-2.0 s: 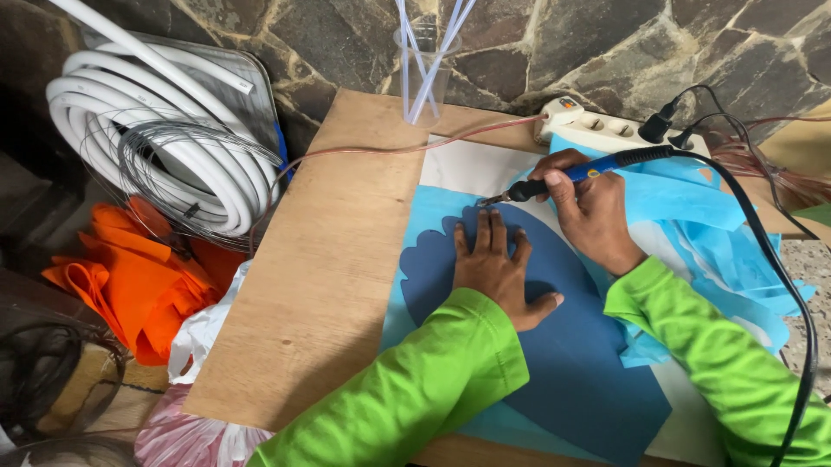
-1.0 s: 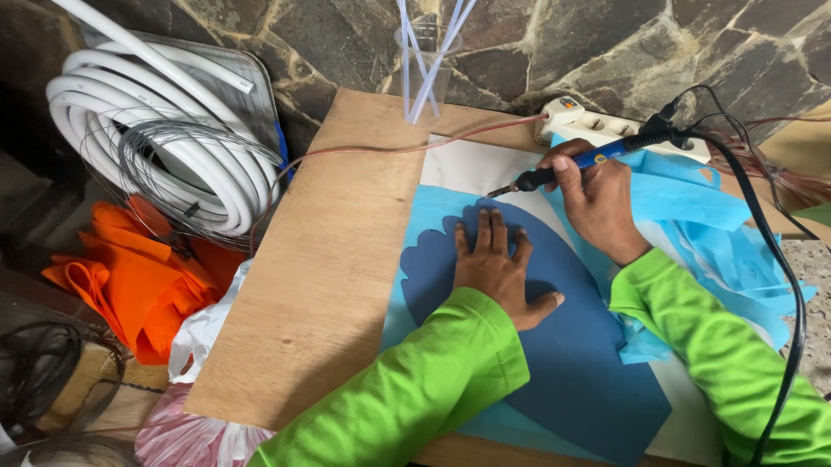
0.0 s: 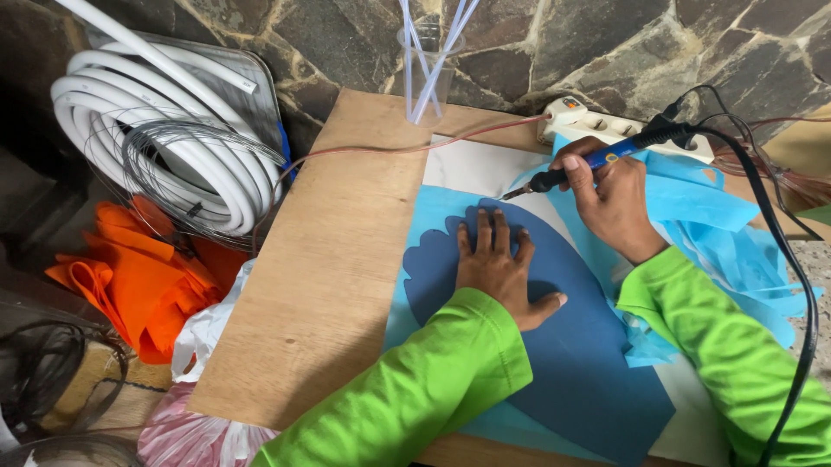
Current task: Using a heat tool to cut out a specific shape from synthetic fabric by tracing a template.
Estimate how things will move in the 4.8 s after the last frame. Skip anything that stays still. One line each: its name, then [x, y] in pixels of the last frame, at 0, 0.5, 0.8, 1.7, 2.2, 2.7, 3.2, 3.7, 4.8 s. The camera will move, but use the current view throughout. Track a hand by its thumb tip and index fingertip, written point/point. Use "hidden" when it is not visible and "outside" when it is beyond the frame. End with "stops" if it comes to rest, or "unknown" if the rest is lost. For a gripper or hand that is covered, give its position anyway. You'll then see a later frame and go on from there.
blue and black soldering iron: [596, 160] [582, 169] [576, 170] [573, 171] [578, 163] [588, 170] [503, 194] [489, 187] [571, 185]
right hand: [573, 152]/[559, 167] [556, 165]/[545, 175] [550, 167]/[539, 175] [546, 168]/[535, 178] [551, 161]/[539, 171] [563, 178]/[554, 154] [487, 197]/[485, 189] [473, 183]/[466, 181] [552, 184]/[543, 190]

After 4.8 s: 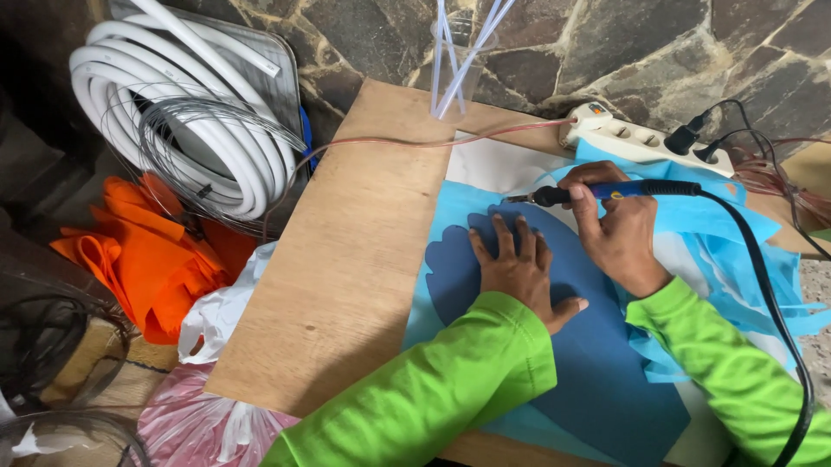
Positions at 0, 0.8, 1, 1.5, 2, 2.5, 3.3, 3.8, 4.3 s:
right hand: [582, 188]/[571, 194] [575, 189]/[564, 193] [574, 187]/[561, 192] [563, 188]/[550, 196] [564, 190]/[553, 194] [565, 189]/[555, 195] [567, 183]/[557, 190] [574, 178]/[564, 189] [579, 175]/[569, 187]

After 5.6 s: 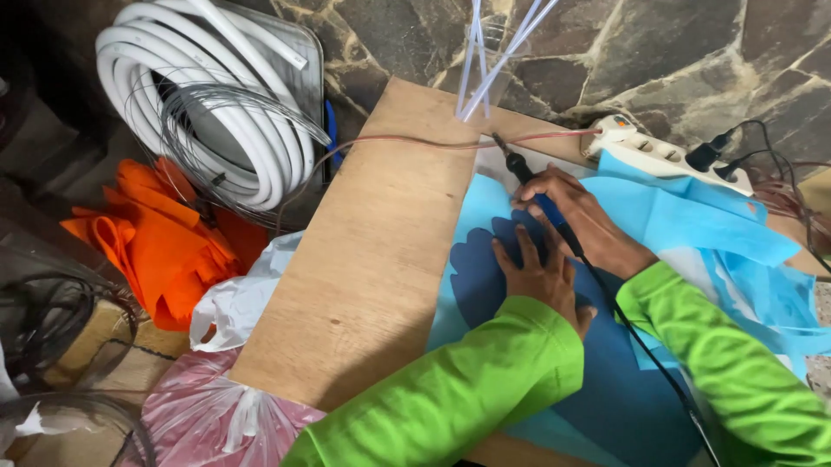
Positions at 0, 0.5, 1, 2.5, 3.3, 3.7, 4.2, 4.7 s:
blue and black soldering iron: [548, 208] [605, 174] [630, 192] [635, 188] [626, 192] [619, 194] [623, 192] [631, 189]
right hand: [527, 204]/[524, 195] [582, 181]/[571, 162] [616, 184]/[592, 192] [619, 179]/[601, 192] [610, 186]/[591, 195] [603, 186]/[583, 193] [605, 186]/[586, 192] [612, 185]/[594, 191]

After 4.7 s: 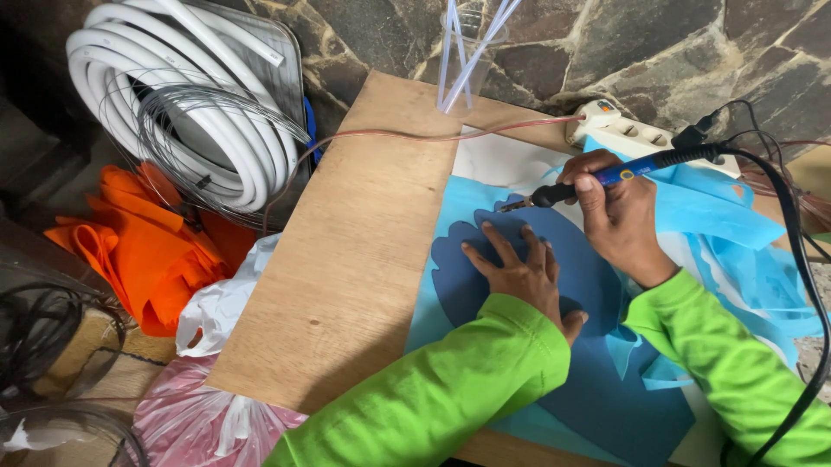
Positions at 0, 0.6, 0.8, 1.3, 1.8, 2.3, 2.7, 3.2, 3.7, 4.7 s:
blue and black soldering iron: [608, 175] [604, 182] [597, 185] [587, 186] [580, 196] [581, 200] [581, 203] [584, 201] [573, 210] [598, 198]
right hand: [587, 172]/[572, 178] [584, 177]/[567, 186] [576, 180]/[561, 189] [567, 180]/[552, 189] [556, 192]/[544, 197] [550, 195]/[540, 203] [550, 198]/[541, 206] [553, 196]/[542, 208] [540, 203]/[535, 209] [576, 203]/[565, 187]

